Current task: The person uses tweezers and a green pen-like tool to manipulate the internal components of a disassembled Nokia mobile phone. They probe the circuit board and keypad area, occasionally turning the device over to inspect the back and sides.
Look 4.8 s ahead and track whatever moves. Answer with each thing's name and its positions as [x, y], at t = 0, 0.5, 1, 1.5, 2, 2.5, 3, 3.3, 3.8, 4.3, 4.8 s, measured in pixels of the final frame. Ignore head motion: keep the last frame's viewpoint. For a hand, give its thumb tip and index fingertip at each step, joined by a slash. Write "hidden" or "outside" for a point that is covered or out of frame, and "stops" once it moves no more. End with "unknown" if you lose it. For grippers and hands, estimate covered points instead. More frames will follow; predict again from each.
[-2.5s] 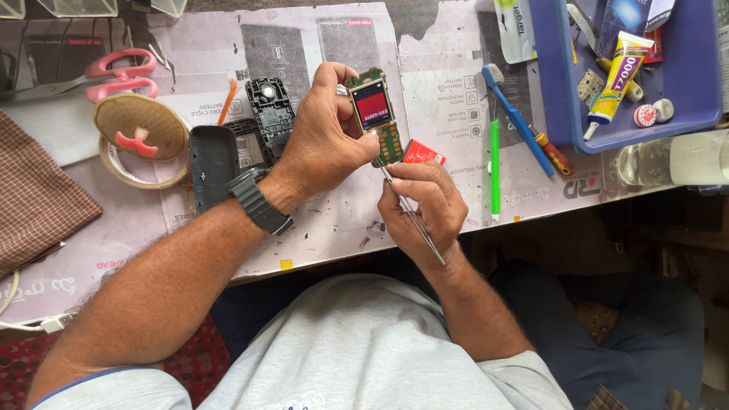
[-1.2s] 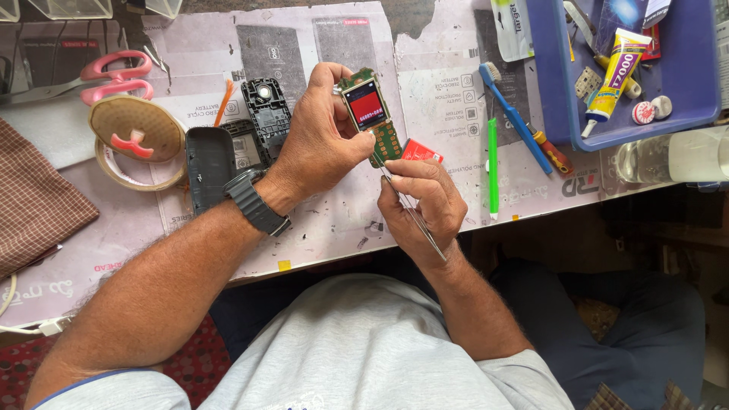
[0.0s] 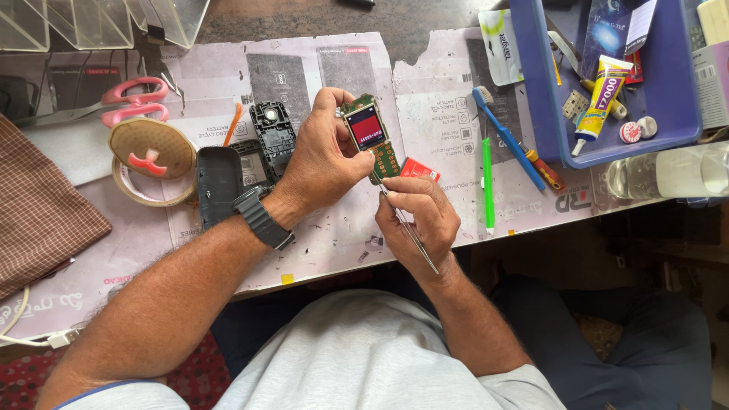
metal tweezers: [408, 227] [410, 229] [413, 217] [412, 216] [415, 219] [420, 212] [422, 210] [422, 218] [408, 226] stops
right hand: [380, 190]/[394, 197] [383, 192]/[398, 198] [388, 188]/[403, 192] [388, 187]/[402, 193] [392, 188]/[407, 193] [398, 182]/[412, 189] [398, 183]/[411, 189] [395, 188]/[412, 194] [381, 197]/[397, 202] stops

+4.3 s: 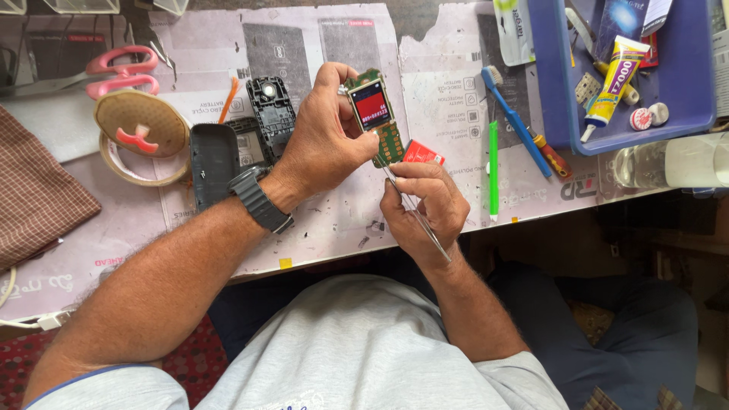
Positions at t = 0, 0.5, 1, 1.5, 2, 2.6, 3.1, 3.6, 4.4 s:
metal tweezers: [413, 211] [415, 211] [415, 211] [415, 212] [413, 213] [416, 214] [416, 215] [419, 212] [475, 103]
green pen-like utility knife: [493, 170] [493, 170] [493, 170] [493, 170] [493, 170] [493, 170] [493, 170] [493, 170] [507, 184]
right hand: [386, 178]/[402, 184] [389, 176]/[404, 184] [387, 176]/[403, 182] [386, 177]/[402, 183] [387, 178]/[400, 185] [387, 179]/[401, 185] [386, 179]/[400, 185] [397, 177]/[411, 183] [504, 154]/[504, 131]

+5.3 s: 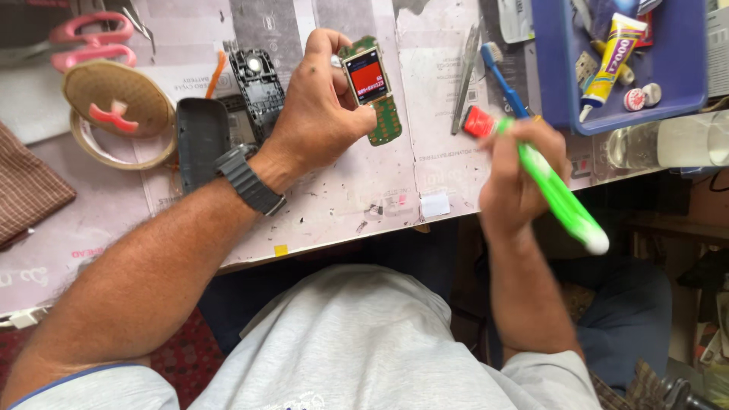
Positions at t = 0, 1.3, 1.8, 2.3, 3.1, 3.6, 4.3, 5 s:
green phone circuit board with screen: [371, 90] [368, 104] stops
green pen-like utility knife: [551, 186] [456, 154] [457, 148] [460, 140] stops
left hand: [367, 108]/[352, 57] [367, 125]/[350, 69] stops
right hand: [491, 135]/[504, 128] [398, 154]/[405, 144] [395, 148]/[406, 139] stops

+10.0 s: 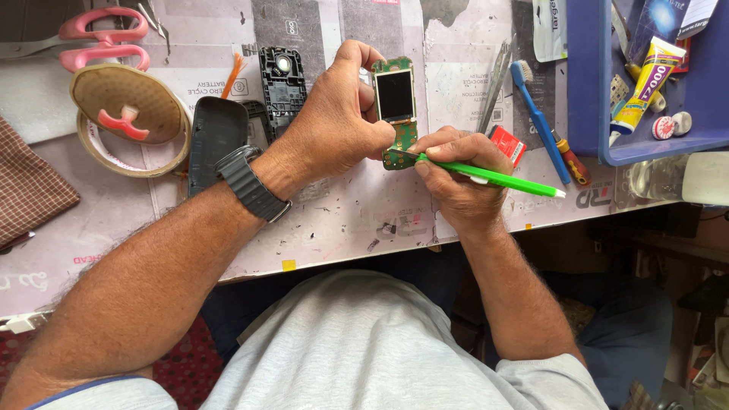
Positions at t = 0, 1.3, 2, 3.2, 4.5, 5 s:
metal tweezers: [494, 89] [494, 89] [500, 108] [463, 187] [468, 184] [441, 207]
green pen-like utility knife: [484, 174] [576, 175] [448, 115] stops
right hand: [418, 163]/[435, 155] [484, 175]/[514, 147] [509, 84]/[501, 58] [438, 172]/[457, 172] [442, 170]/[461, 168] [416, 194]/[435, 194]

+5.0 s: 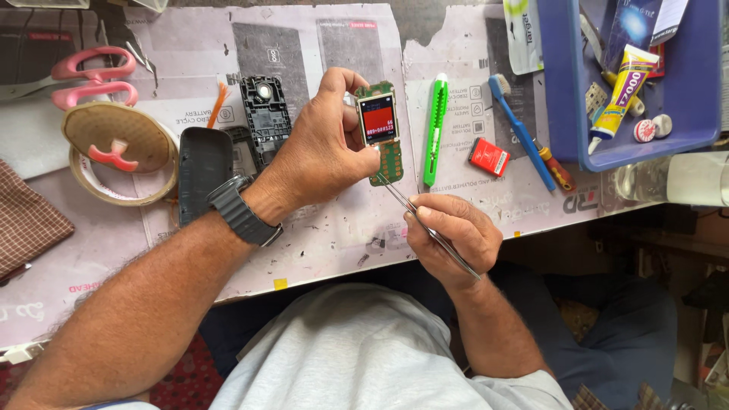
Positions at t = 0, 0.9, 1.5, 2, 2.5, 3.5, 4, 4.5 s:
metal tweezers: [428, 225] [447, 205] [447, 206] [426, 222] [421, 222] [430, 226] stops
right hand: [406, 210]/[424, 210] [425, 188]/[443, 189] [425, 188]/[442, 188] [408, 203]/[426, 205] [399, 206]/[417, 206] stops

